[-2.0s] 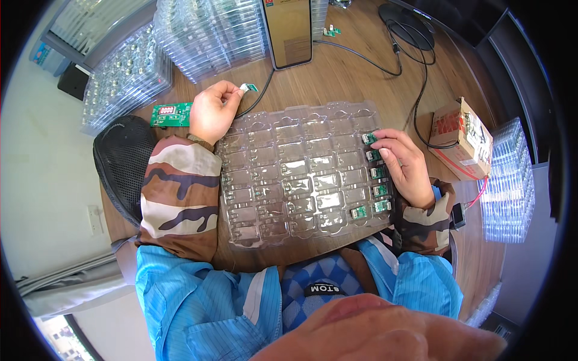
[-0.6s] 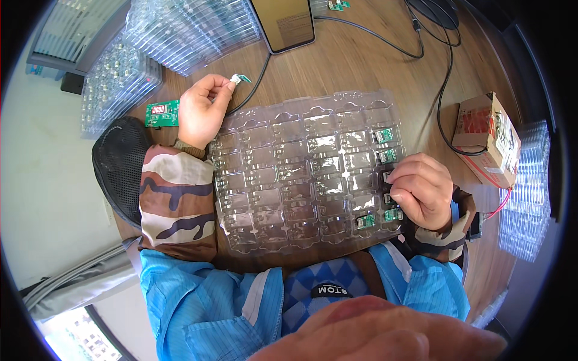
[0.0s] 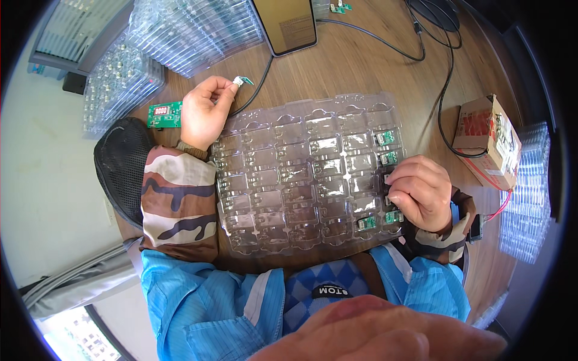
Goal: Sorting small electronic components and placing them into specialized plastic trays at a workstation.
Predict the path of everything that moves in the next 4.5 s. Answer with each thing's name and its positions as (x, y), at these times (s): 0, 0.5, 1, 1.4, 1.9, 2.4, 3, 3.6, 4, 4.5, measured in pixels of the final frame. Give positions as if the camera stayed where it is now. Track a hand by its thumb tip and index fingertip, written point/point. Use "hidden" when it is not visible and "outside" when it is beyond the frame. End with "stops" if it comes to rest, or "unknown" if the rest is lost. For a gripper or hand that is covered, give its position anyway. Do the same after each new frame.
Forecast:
small green circuit board with white connector: (243, 80) (243, 81) (243, 81) (244, 82) (246, 81) (254, 70) (253, 71) (255, 67) (255, 69) (263, 71)
left hand: (235, 87)/(232, 89) (235, 87)/(232, 89) (235, 87)/(233, 90) (236, 87)/(233, 90) (237, 86)/(234, 89) (246, 77)/(242, 78) (246, 76)/(242, 78) (248, 72)/(241, 73) (246, 74)/(242, 75) (254, 76)/(249, 79)

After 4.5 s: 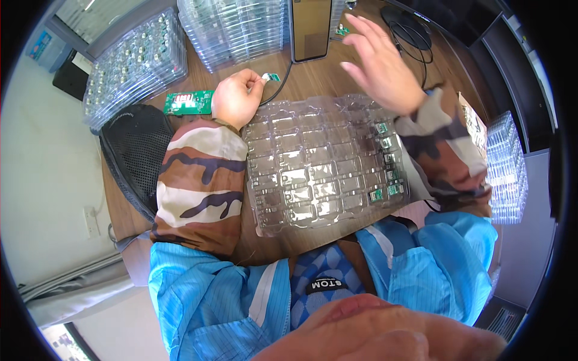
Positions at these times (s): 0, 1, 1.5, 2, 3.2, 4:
right hand: (349, 62)/(353, 45) (380, 112)/(383, 97) (402, 126)/(402, 122) (393, 125)/(392, 121) (386, 134)/(387, 129) (386, 135)/(386, 131)

